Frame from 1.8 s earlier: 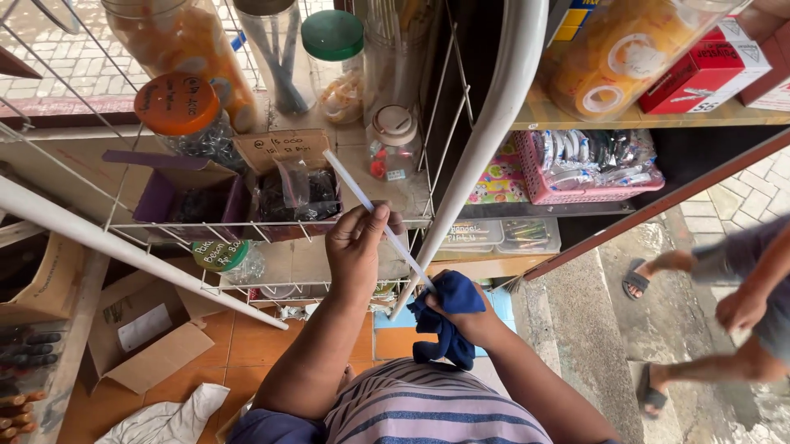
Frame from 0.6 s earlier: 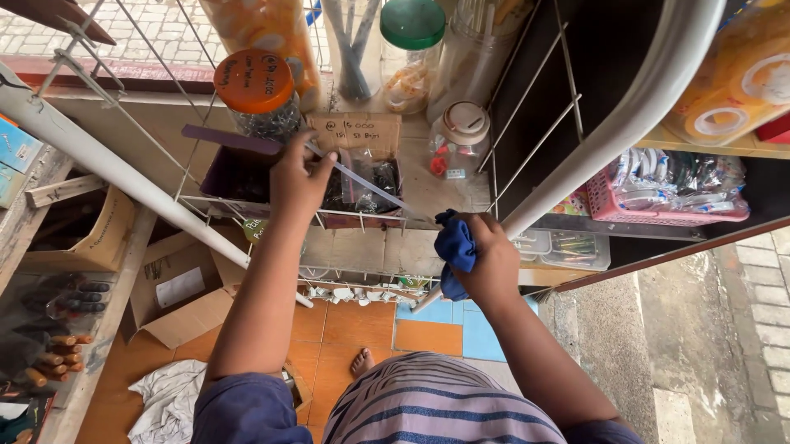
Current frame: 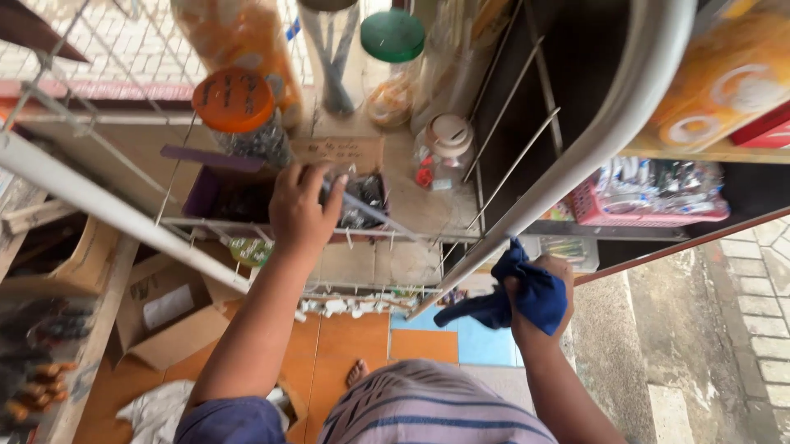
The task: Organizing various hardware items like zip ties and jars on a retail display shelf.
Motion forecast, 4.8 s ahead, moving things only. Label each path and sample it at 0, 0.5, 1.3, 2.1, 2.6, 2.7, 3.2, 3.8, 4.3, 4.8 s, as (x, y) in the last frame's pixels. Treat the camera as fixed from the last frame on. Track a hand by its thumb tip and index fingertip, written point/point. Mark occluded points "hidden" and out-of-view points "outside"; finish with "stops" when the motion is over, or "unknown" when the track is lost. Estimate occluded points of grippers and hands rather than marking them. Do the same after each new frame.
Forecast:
dark blue cloth: (518, 294) (523, 311) (575, 282) (484, 333) (482, 303) (487, 301) (485, 306) (491, 314) (503, 332) (516, 326)
translucent glue stick: (374, 215) (376, 234) stops
translucent glue stick: hidden (451, 33) (514, 257) (405, 270) (387, 231) (387, 212) (368, 197) (380, 210) stops
translucent glue stick: hidden hidden hidden hidden hidden hidden hidden hidden (434, 35) outside
left hand: (347, 177)/(336, 165) (469, 29)/(461, 21) (533, 214)/(537, 214) (352, 230)/(348, 238) (290, 175)/(288, 189) (289, 159)/(286, 172) (302, 147)/(293, 149) (328, 159)/(313, 151) (449, 33)/(444, 15) outside
right hand: (505, 282)/(525, 277) (529, 294)/(541, 286) (601, 288)/(589, 250) (460, 327)/(463, 312) (470, 292)/(481, 280) (471, 285)/(483, 277) (468, 290)/(482, 280) (479, 299)/(489, 285) (497, 316)/(501, 305) (514, 312)/(524, 287)

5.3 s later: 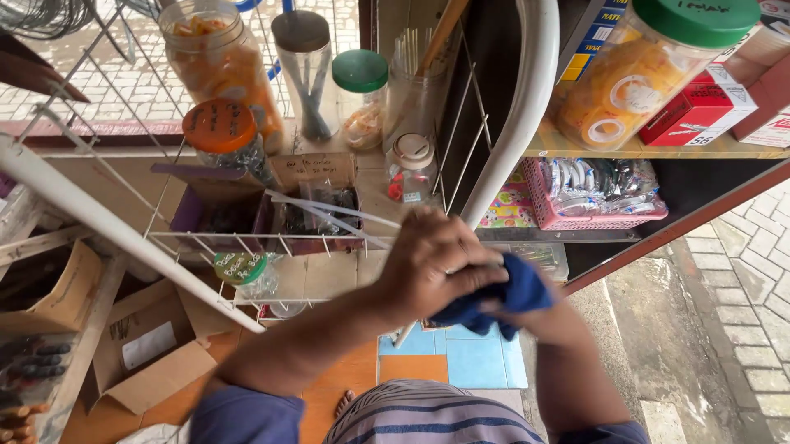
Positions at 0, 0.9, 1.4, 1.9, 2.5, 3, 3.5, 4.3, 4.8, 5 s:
dark blue cloth: (504, 296) (480, 351) (446, 308) (425, 276) (462, 299) (488, 313) (508, 325) (505, 319) (506, 331) (506, 344)
translucent glue stick: (401, 123) (385, 270) (362, 240) (339, 211) (339, 219) (367, 210) (367, 210) (367, 210) (367, 210) hidden
translucent glue stick: hidden hidden hidden hidden hidden hidden (404, 48) (506, 279) (462, 265) (435, 264)
left hand: (502, 264)/(488, 259) (321, 235)/(324, 232) (283, 206)/(286, 206) (275, 177)/(269, 182) (279, 185)/(264, 183) (392, 81)/(396, 67) (408, 11)/(408, 18) (508, 285)/(519, 270) (453, 245)/(455, 244) (390, 224)/(395, 213)
right hand: (485, 298)/(492, 266) (459, 328)/(469, 337) (433, 296)/(442, 285) (416, 261)/(428, 233) (452, 282)/(465, 257) (487, 299)/(494, 280) (505, 305)/(511, 290) (488, 318)/(483, 281) (475, 308)/(482, 314) (478, 327)/(478, 324)

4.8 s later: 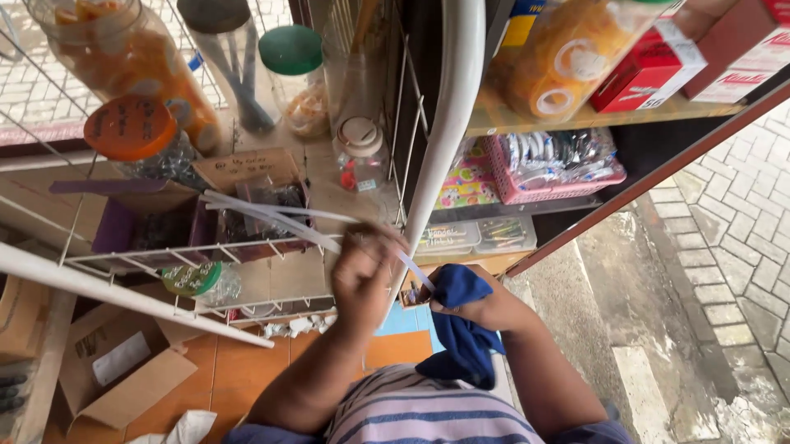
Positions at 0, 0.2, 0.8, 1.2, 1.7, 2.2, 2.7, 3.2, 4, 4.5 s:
dark blue cloth: (459, 323) (462, 335) (397, 288) (382, 281) (430, 291) (467, 313) (473, 300) (489, 269) (422, 360) (464, 311)
translucent glue stick: (407, 261) (380, 263) (295, 212) (284, 214) (288, 208) hidden hidden hidden hidden hidden
translucent glue stick: hidden hidden hidden hidden hidden (321, 28) outside (354, 248) (371, 346) (304, 294)
left hand: (395, 242)/(397, 240) (325, 226)/(331, 213) (185, 199)/(189, 193) (215, 189)/(188, 184) (216, 192)/(185, 192) (335, 27)/(324, 11) outside (341, 316)/(326, 305) (353, 357)/(344, 353) (263, 281)/(260, 281)
right hand: (427, 303)/(435, 307) (433, 321)/(434, 317) (380, 263)/(386, 248) (361, 263)/(363, 222) (412, 277)/(415, 234) (459, 295)/(464, 266) (470, 284)/(476, 259) (524, 255)/(555, 234) (429, 380)/(414, 321) (464, 295)/(472, 261)

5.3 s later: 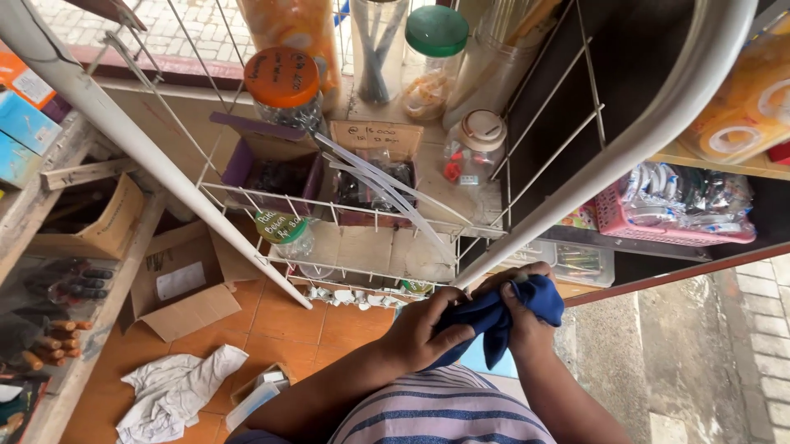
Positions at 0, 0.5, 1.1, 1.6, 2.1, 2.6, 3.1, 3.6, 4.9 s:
dark blue cloth: (500, 314) (438, 322) (505, 328) (508, 335) (518, 326) (545, 320) (656, 229) (486, 309) (470, 326)
translucent glue stick: (467, 294) (417, 296) (400, 165) (404, 184) hidden hidden hidden hidden hidden
translucent glue stick: hidden hidden hidden hidden (481, 6) outside (555, 160) (512, 227) (508, 302)
left hand: (469, 327)/(466, 300) (397, 305)/(409, 293) (386, 171)/(402, 161) (403, 170)/(418, 161) (491, 4)/outside outside (566, 117)/(590, 104) (505, 223)/(521, 220) (497, 317)/(490, 277)
right hand: (503, 288)/(518, 281) (457, 299)/(460, 290) (528, 333)/(532, 307) (530, 325)/(532, 301) (536, 332)/(543, 309) (573, 331)/(579, 288) (682, 256)/(736, 169) (508, 268)/(527, 244) (485, 309)/(494, 291)

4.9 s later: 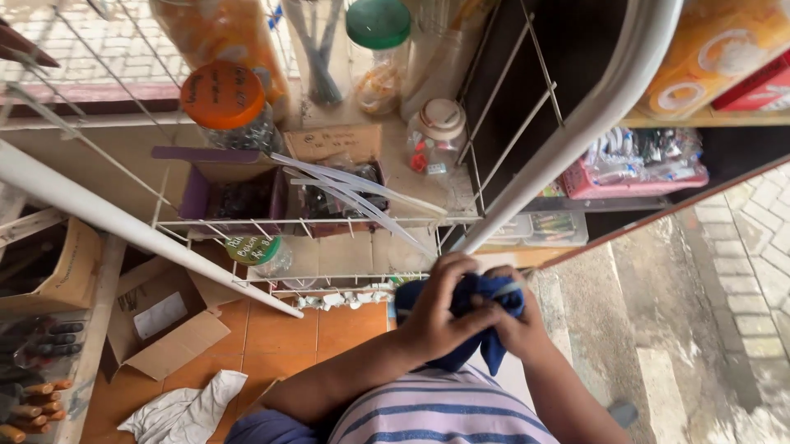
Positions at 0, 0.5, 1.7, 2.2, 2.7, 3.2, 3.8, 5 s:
dark blue cloth: (467, 318) (460, 326) (510, 311) (500, 313) (488, 312) (542, 291) (509, 292) (496, 341)
translucent glue stick: (500, 291) (467, 297) (367, 184) (376, 187) hidden hidden hidden hidden
translucent glue stick: hidden hidden hidden hidden outside outside hidden (420, 251)
left hand: (493, 310)/(479, 271) (435, 320)/(437, 306) (353, 194)/(365, 175) (367, 146)/(378, 125) outside outside (522, 266)/(521, 256) (354, 202)/(357, 199)
right hand: (479, 299)/(484, 280) (474, 287)/(486, 292) (548, 292)/(557, 285) (548, 288)/(557, 281) (531, 303)/(532, 282) (576, 295)/(550, 253) (521, 289)/(532, 240) (504, 327)/(505, 322)

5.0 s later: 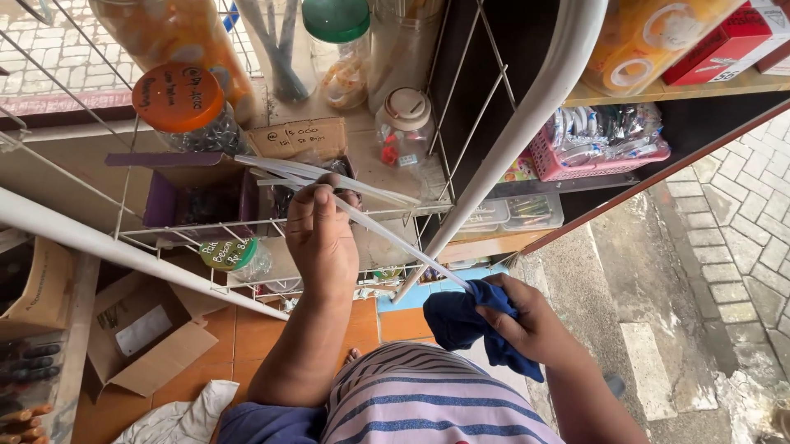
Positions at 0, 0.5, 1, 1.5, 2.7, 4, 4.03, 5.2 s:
dark blue cloth: (476, 323) (449, 333) (452, 304) (460, 296) (507, 286) (485, 284) (484, 283) (461, 302)
translucent glue stick: (395, 241) (398, 249) (453, 264) (434, 293) (341, 179) hidden hidden hidden
translucent glue stick: hidden hidden hidden hidden hidden outside outside (435, 240)
left hand: (324, 196)/(327, 193) (383, 235)/(387, 227) (426, 288)/(426, 288) (414, 312)/(414, 317) (329, 180)/(347, 170) outside outside (456, 267)/(451, 254)
right hand: (483, 309)/(483, 304) (457, 305)/(451, 306) (461, 279)/(451, 264) (475, 254)/(455, 257) (537, 257)/(545, 261) (522, 263)/(502, 260) (523, 262)/(501, 260) (471, 281)/(466, 242)

